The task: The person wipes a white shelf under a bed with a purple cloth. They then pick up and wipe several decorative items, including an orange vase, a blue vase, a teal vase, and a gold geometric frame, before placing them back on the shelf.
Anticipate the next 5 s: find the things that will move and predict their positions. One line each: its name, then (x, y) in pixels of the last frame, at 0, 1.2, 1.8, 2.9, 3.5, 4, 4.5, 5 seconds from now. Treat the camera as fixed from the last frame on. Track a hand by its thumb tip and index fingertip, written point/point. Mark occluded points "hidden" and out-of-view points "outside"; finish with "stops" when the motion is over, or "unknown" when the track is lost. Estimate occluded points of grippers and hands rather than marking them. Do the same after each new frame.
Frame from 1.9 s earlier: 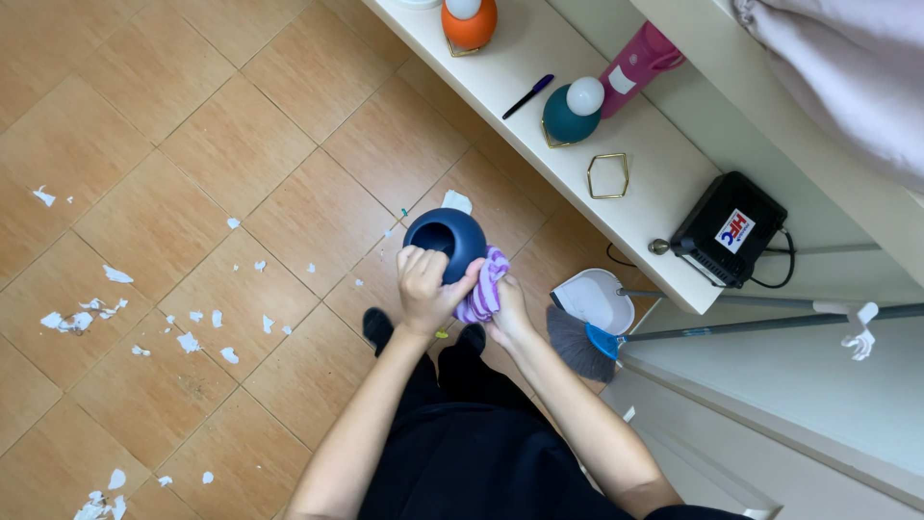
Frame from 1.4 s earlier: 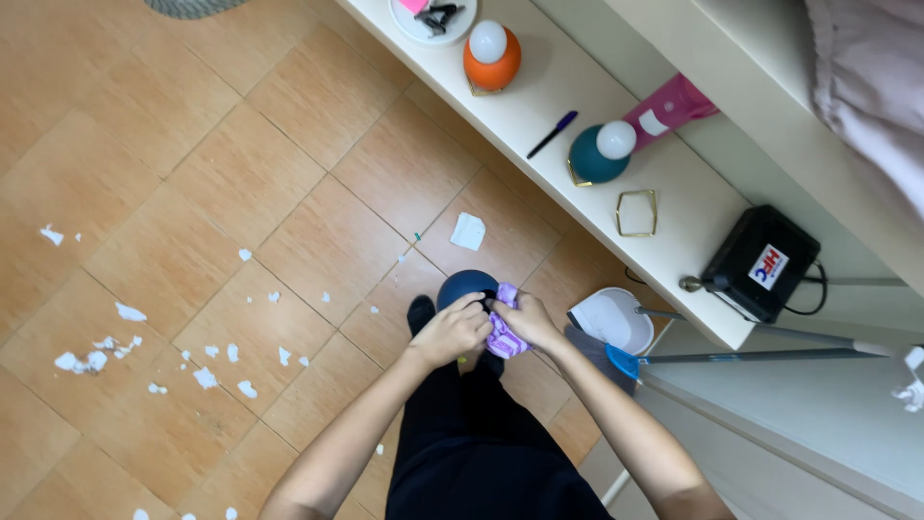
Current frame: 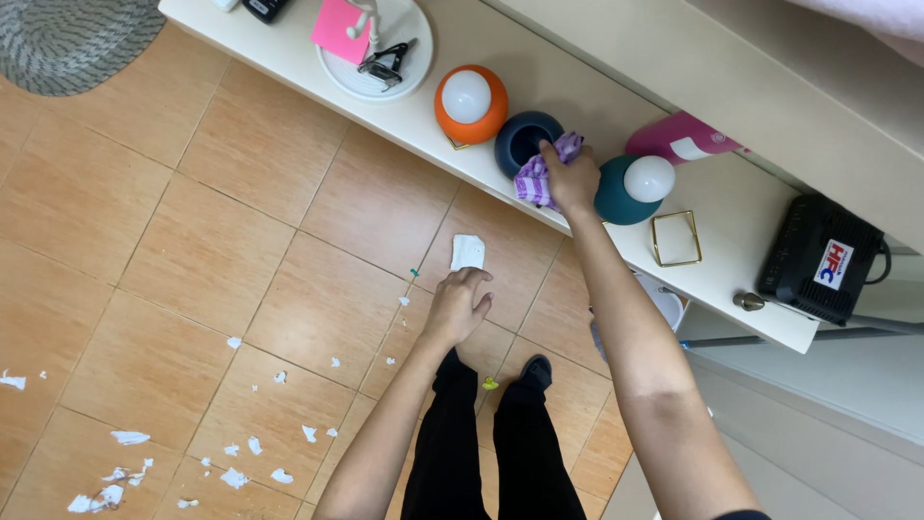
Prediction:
dark blue round vase: (528, 144) (446, 119) stops
purple striped cloth: (543, 173) (573, 331) (469, 376) (221, 501) (244, 506) (248, 458) (359, 404) (431, 220)
gold geometric frame: (676, 238) hidden (435, 357) (259, 441) (290, 453) (250, 425) (355, 391) (387, 320)
left hand: (489, 297)/(488, 279) (522, 321)/(508, 305) (420, 443)/(410, 432) (133, 498)/outside (207, 464)/(237, 491) (175, 440)/(205, 458) (307, 383)/(333, 401) (348, 309)/(360, 316)
right hand: (543, 142)/(569, 153) (587, 317)/(588, 308) (484, 364)/(488, 340) (223, 489)/(223, 478) (194, 501)/(235, 483) (249, 450)/(245, 434) (355, 376)/(351, 369) (416, 196)/(425, 143)

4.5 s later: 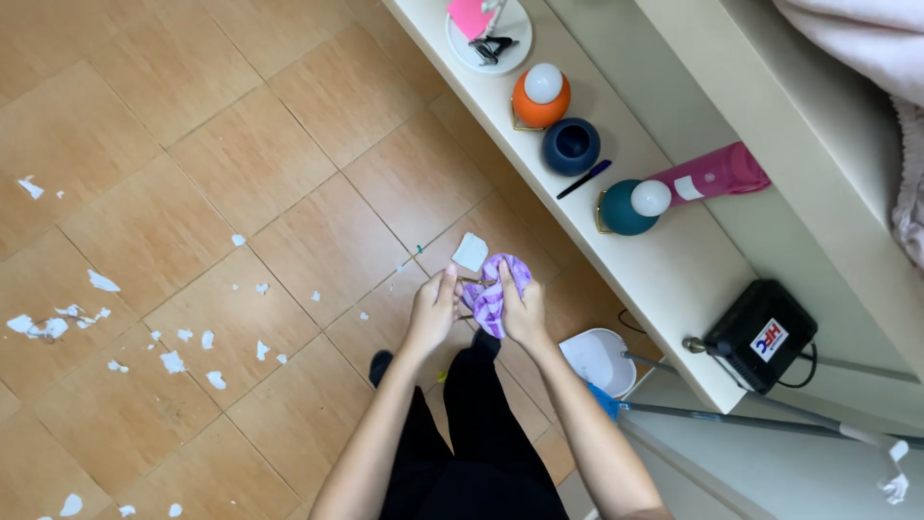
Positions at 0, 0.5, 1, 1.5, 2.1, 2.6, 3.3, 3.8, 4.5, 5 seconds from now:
dark blue round vase: (570, 146) (576, 137) (631, 153) (683, 189) (671, 163) (656, 110) (664, 86) (682, 75) stops
purple striped cloth: (495, 293) (565, 192) (613, 191) (651, 230) (642, 214) (627, 167) (625, 160) (612, 199) (600, 203) (597, 193)
gold geometric frame: (468, 298) (511, 248) (564, 153) (623, 125) (630, 117) (627, 112) (632, 105) (644, 102) stops
purple pen: (583, 179) (583, 179) (583, 179) (583, 179) (583, 179) (583, 179) (583, 179) (583, 179) (633, 169) (642, 165)
left hand: (446, 267)/(455, 293) (476, 234)/(483, 243) (520, 148)/(529, 159) (583, 122)/(591, 131) (601, 139)/(591, 114) (586, 156)/(583, 139) (602, 141)/(596, 134) (577, 165)/(576, 164) (561, 193)/(563, 195) (559, 201)/(559, 202)
right hand: (508, 265)/(496, 264) (563, 168)/(586, 132) (620, 174)/(633, 164) (663, 220)/(680, 208) (649, 203)/(663, 189) (630, 151)/(644, 141) (626, 139)/(640, 126) (620, 186)/(631, 166) (608, 175)/(613, 194) (614, 172)/(613, 189)

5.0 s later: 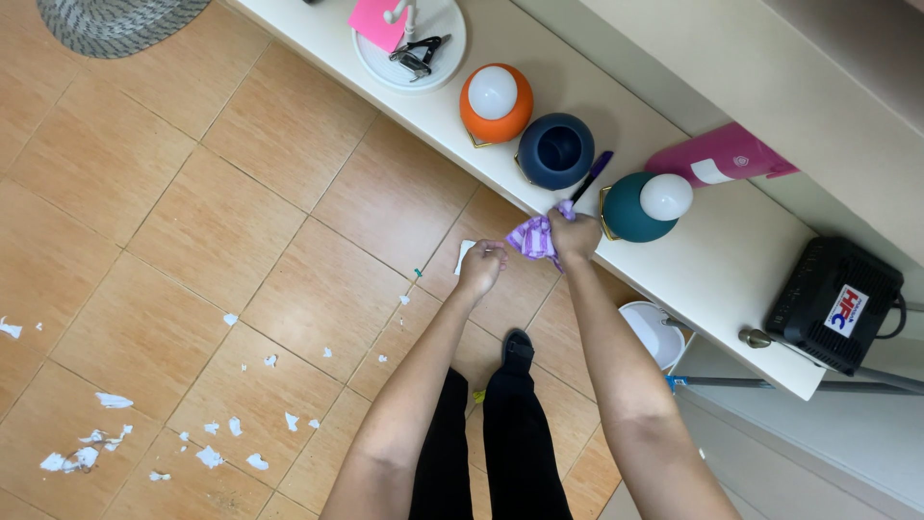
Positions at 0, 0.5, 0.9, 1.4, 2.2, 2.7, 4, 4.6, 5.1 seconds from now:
purple striped cloth: (537, 235) (541, 238) (547, 233) (544, 253) (514, 301) (553, 290) (663, 474) outside outside
purple pen: (589, 179) (600, 177) (609, 166) (590, 206) (507, 106) (486, 158) stops
white light bulb: (666, 196) (666, 196) (666, 196) (666, 196) (666, 196) (666, 196) (608, 441) outside outside
left hand: (500, 249)/(503, 246) (510, 266)/(511, 263) (501, 283)/(502, 280) (527, 251)/(528, 247) (519, 117)/(520, 106) (535, 194)/(522, 148) (628, 469)/(608, 403) outside outside
right hand: (550, 210)/(556, 224) (560, 206)/(596, 185) (561, 204)/(583, 184) (556, 242)/(567, 234) (533, 285)/(540, 269) (577, 274)/(589, 255) (665, 490)/(682, 463) outside outside

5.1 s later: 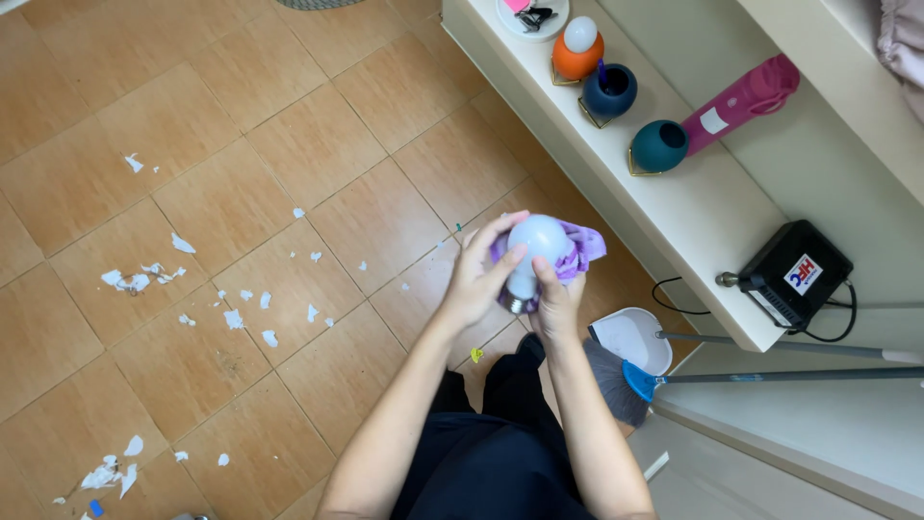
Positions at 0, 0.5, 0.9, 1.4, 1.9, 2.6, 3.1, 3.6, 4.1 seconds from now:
purple striped cloth: (572, 251) (541, 256) (605, 231) (629, 220) (597, 207) (654, 138) (699, 197) (735, 277) (696, 274)
white light bulb: (533, 251) (484, 233) (602, 250) (645, 224) (598, 133) (561, 125) (617, 151) (690, 136) (679, 136)
teal round vase: (658, 146) (658, 146) (658, 146) (658, 146) (658, 146) (659, 149) (690, 206) (715, 280) (666, 276)
left hand: (524, 249)/(523, 217) (491, 223)/(479, 208) (567, 235)/(584, 234) (650, 231)/(576, 195) (607, 147)/(575, 134) (561, 110)/(546, 126) (623, 124)/(594, 144) (710, 117)/(672, 117) (700, 117)/(657, 126)
right hand: (539, 253)/(556, 227) (523, 251)/(557, 230) (592, 227)/(596, 215) (619, 223)/(606, 221) (601, 192)/(593, 191) (651, 120)/(675, 121) (696, 182)/(715, 183) (734, 261)/(747, 265) (694, 262)/(702, 261)

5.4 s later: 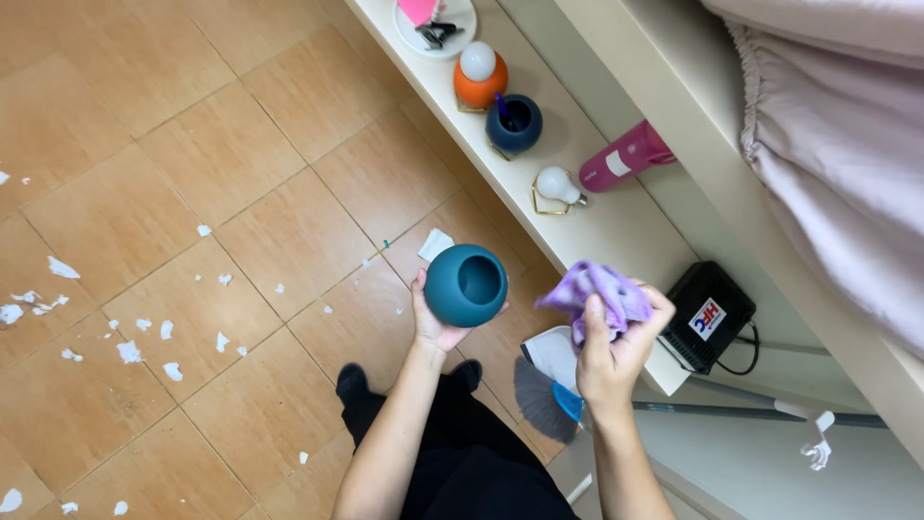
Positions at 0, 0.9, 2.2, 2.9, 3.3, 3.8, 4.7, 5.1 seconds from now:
purple striped cloth: (595, 296) (352, 304) (456, 374) (546, 358) (432, 411) (424, 420) (488, 399) (512, 416)
teal round vase: (466, 286) (365, 314) (445, 337) (412, 370) (401, 363) (407, 357) (445, 340) (461, 363)
left hand: (415, 268)/(471, 257) (316, 394)/(233, 301) (407, 435)/(374, 328) outside/(330, 402) (399, 512)/(287, 440) (389, 469)/(319, 396) (419, 411)/(408, 359) (478, 510)/(419, 396)
right hand: (594, 303)/(628, 293) (401, 295)/(331, 281) (446, 383)/(446, 339) (576, 375)/(563, 337) (425, 435)/(427, 389) (444, 394)/(409, 374) (478, 437)/(462, 396) (515, 407)/(492, 384)

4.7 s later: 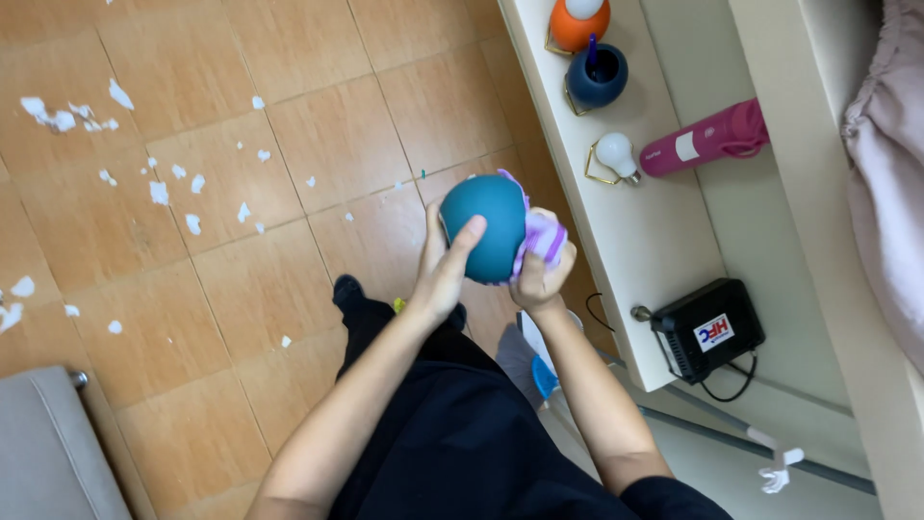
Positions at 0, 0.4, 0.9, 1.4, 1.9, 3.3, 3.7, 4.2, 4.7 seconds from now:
purple striped cloth: (539, 235) (559, 253) (606, 242) (534, 257) (575, 212) (394, 181) (396, 163) (467, 184) (556, 210)
teal round vase: (484, 228) (498, 257) (461, 234) (489, 287) (491, 290) (307, 194) (363, 219) (430, 244) (532, 281)
left hand: (476, 220)/(466, 193) (515, 308)/(485, 197) (408, 228)/(460, 208) (465, 261)/(468, 204) (477, 266)/(456, 279) (326, 188)/(289, 216) (349, 222)/(306, 229) (415, 223)/(410, 230) (531, 270)/(500, 285)
right hand: (522, 265)/(512, 232) (567, 239)/(546, 223) (631, 264)/(627, 246) (531, 263)/(513, 259) (613, 188)/(570, 183) (424, 151)/(396, 142) (385, 159)/(379, 166) (452, 177)/(429, 183) (542, 203)/(515, 205)

